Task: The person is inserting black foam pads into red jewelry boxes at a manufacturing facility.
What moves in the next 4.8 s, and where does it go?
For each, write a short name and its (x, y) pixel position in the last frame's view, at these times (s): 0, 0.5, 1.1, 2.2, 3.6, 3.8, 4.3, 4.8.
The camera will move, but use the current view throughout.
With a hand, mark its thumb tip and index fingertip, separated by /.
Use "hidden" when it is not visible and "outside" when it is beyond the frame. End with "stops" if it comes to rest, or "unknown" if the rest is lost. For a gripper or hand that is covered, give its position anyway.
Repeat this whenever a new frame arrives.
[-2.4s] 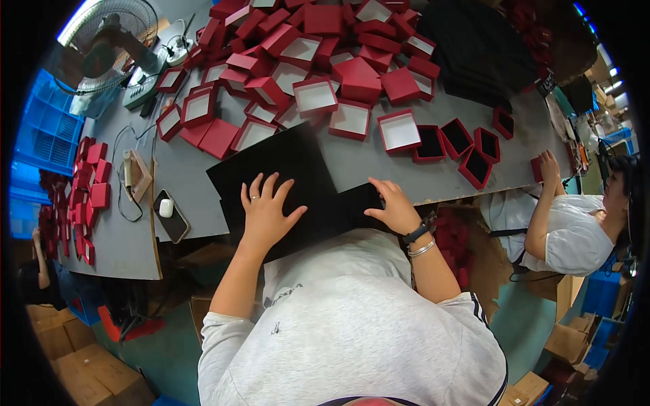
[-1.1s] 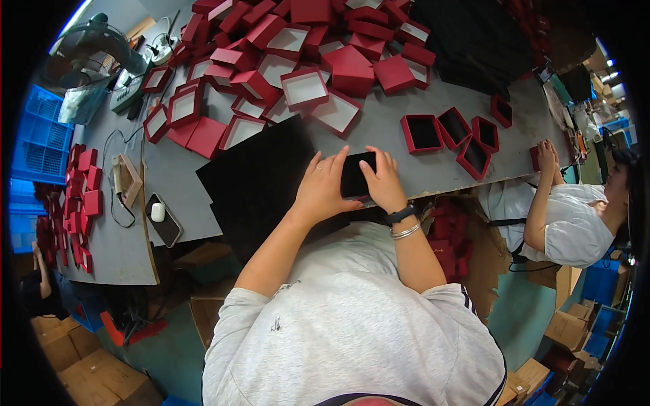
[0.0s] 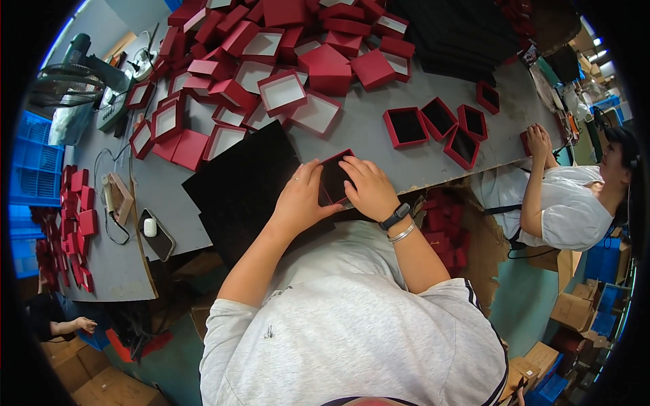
red jewelry box: (338, 178) (340, 178) (343, 179) (422, 131) stops
red jewelry box: (315, 113) (315, 113) (315, 113) (315, 113) (350, 161) stops
black foam pad: (338, 177) (340, 177) (342, 175) (423, 130) stops
black foam pad: hidden hidden hidden hidden (362, 154) (357, 154) (355, 156) (349, 157)
black foam pad: hidden hidden hidden (270, 145) (365, 157) (360, 156) (398, 149) (374, 202)
large black foam sheet: (246, 191) (246, 191) (246, 191) (268, 215) stops
left hand: (338, 207)/(319, 165) (336, 205)/(320, 166) (335, 208)/(336, 191) (304, 201)/(290, 173) (343, 184)/(342, 127) (348, 189)/(342, 129) (349, 183)/(337, 134) (348, 184)/(352, 150)
right hand: (348, 183)/(344, 164) (361, 201)/(359, 190) (349, 205)/(338, 185) (285, 150)/(291, 132) (377, 143)/(382, 147) (373, 143)/(378, 147) (411, 142)/(406, 140) (375, 192)/(371, 168)

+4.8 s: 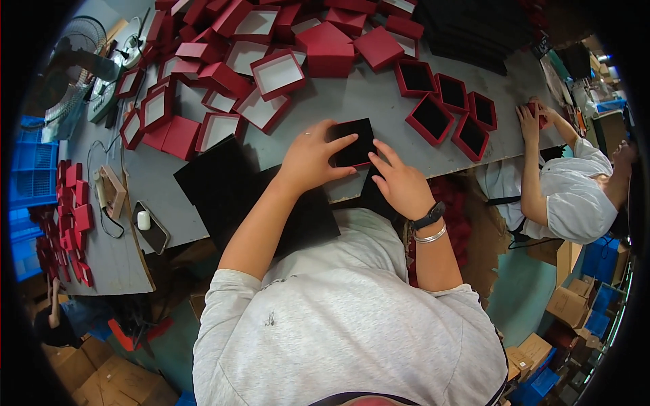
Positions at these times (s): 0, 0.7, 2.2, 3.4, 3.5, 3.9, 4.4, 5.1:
red jewelry box: (350, 145) (355, 148) (365, 148) (469, 113) stops
red jewelry box: (278, 74) (278, 74) (278, 74) (359, 160) stops
black foam pad: (350, 142) (354, 147) (364, 147) (471, 112) stops
black foam pad: (377, 193) (377, 193) (377, 193) (358, 157) stops
left hand: (349, 173)/(354, 136) (351, 175)/(341, 131) (345, 172)/(343, 158) (350, 185)/(348, 129) (351, 185)/(350, 127) (348, 184)/(344, 129) (346, 189)/(349, 136) (344, 186)/(347, 137)
right hand: (378, 182)/(374, 156) (378, 195)/(372, 164) (376, 176)/(371, 168) (369, 154)/(373, 139) (367, 157)/(370, 143) (346, 184)/(345, 158) (367, 188)/(371, 172) (355, 196)/(351, 183)

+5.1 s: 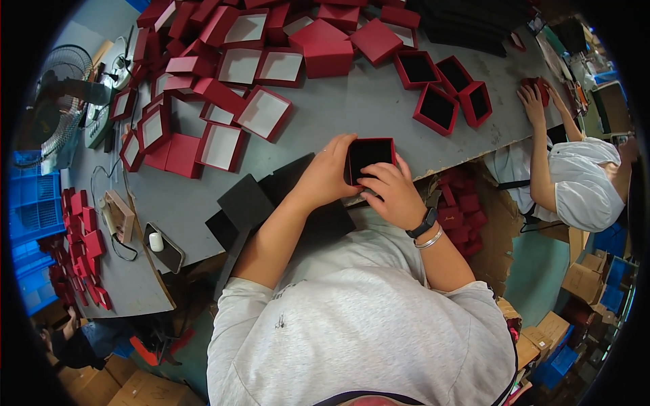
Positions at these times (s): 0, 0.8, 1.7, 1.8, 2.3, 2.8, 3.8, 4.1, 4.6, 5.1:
red jewelry box: (371, 161) (445, 85) stops
red jewelry box: (264, 112) (264, 112) (264, 112) (264, 112) (264, 112) (379, 143) (370, 146) stops
black foam pad: (371, 160) (446, 84) stops
black foam pad: hidden hidden (344, 124) (367, 132) (418, 113) (381, 138) (369, 142) stops
black foam pad: hidden hidden (292, 130) (319, 131) (321, 130) (339, 118) (334, 115) stops
left hand: (357, 187)/(355, 136) (361, 182)/(361, 147) (341, 156)/(334, 140) (346, 151)/(334, 120) (317, 129)/(305, 112) (363, 169)/(350, 119) (361, 174)/(345, 122) stops
right hand: (368, 196)/(364, 183) (275, 240)/(247, 214) (345, 114)/(353, 109) (374, 123)/(377, 124) (438, 125)/(439, 115) (383, 166)/(378, 153) (374, 158)/(379, 137) (367, 177)/(367, 158) (359, 186)/(358, 140) (365, 184)/(361, 162)

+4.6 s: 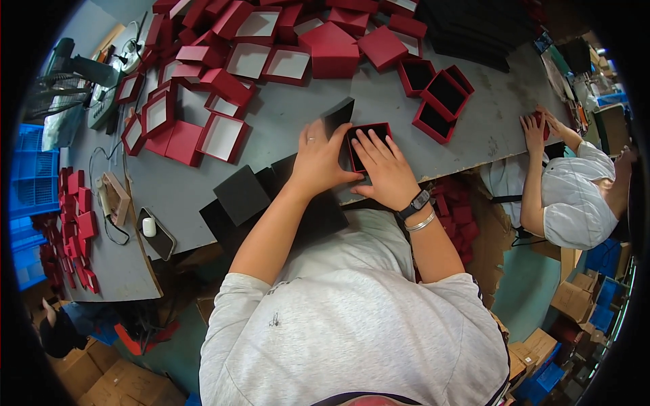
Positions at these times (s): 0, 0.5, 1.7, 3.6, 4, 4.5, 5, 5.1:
red jewelry box: (370, 148) (371, 148) (444, 80) (448, 90) hidden hidden hidden hidden
red jewelry box: (286, 65) (286, 65) (286, 65) (364, 147) (360, 147) stops
black foam pad: (370, 145) (371, 146) (450, 79) (449, 89) hidden hidden hidden hidden
black foam pad: (337, 117) (335, 117) (332, 117) (366, 143) (360, 143) stops
left hand: (355, 174)/(347, 124) (356, 173)/(347, 125) (349, 147)/(341, 122) (359, 177)/(343, 116) (356, 174)/(344, 114) (355, 168)/(350, 120) (349, 155)/(344, 131) (348, 155)/(342, 130)
right hand: (355, 188)/(357, 142) (361, 186)/(358, 164) (450, 111)/(444, 94) (377, 140)/(384, 127) (370, 145)/(382, 125) (366, 176)/(370, 150) (362, 175)/(368, 141) (364, 177)/(366, 145)

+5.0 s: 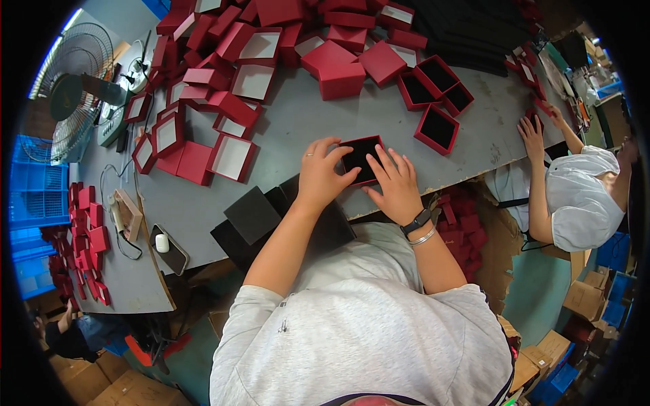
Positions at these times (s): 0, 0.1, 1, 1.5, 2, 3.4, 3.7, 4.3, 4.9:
red jewelry box: (362, 161) (363, 161) (363, 163) (383, 156) (432, 112) stops
red jewelry box: (232, 157) (232, 157) (232, 157) (232, 157) (232, 157) (369, 156) (372, 159) (366, 162) (367, 161)
black foam pad: (361, 160) (362, 160) (361, 162) (383, 155) (433, 111) stops
black foam pad: (252, 214) (252, 214) (252, 214) (252, 214) (252, 214) (394, 163) (372, 152) (380, 157) (368, 156)
left hand: (354, 171)/(348, 147) (352, 170)/(346, 147) (358, 190)/(354, 139) (360, 172)/(343, 134) (356, 169)/(350, 158) (356, 166)/(345, 136) (363, 187)/(349, 129) stops
right hand: (367, 190)/(371, 156) (369, 191)/(370, 160) (367, 196)/(354, 181) (403, 181)/(395, 173) (283, 182)/(263, 162) (394, 174)/(392, 161) (389, 167)/(372, 147) (396, 174)/(379, 157) (367, 190)/(361, 166)

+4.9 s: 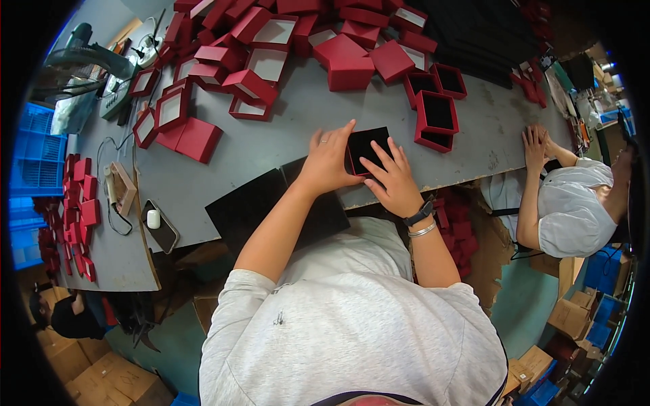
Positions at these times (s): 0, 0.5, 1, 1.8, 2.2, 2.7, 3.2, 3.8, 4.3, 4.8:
red jewelry box: (369, 152) (368, 155) (375, 154) (401, 138) (417, 123) stops
red jewelry box: (350, 75) (350, 75) (350, 75) (350, 75) (350, 75) (343, 93) (349, 124) (360, 134) stops
black foam pad: (370, 149) (368, 153) (374, 155) (402, 139) (409, 131) (416, 121) stops
large black foam sheet: (277, 208) (277, 208) (277, 208) (277, 208) (282, 208) (278, 210) (264, 198) (267, 193) (268, 197) (245, 197)
black foam strip: hidden hidden hidden hidden hidden hidden hidden (299, 169) (307, 163) (320, 163)
left hand: (360, 180)/(352, 120) (361, 184)/(355, 124) (360, 184)/(360, 143) (356, 166)/(345, 120) (318, 239)/(287, 193) (306, 220)/(279, 182) (269, 244)/(262, 202) (270, 240)/(270, 204) (301, 212)/(275, 172) (303, 184)/(285, 159)
right hand: (366, 182)/(362, 158) (375, 164)/(380, 138) (384, 174)/(387, 164) (402, 171)/(406, 159) (363, 83)/(360, 59) (352, 117)/(353, 90) (353, 154)/(353, 138) (297, 165)/(305, 136) (319, 171)/(317, 160) (343, 153)/(347, 144)

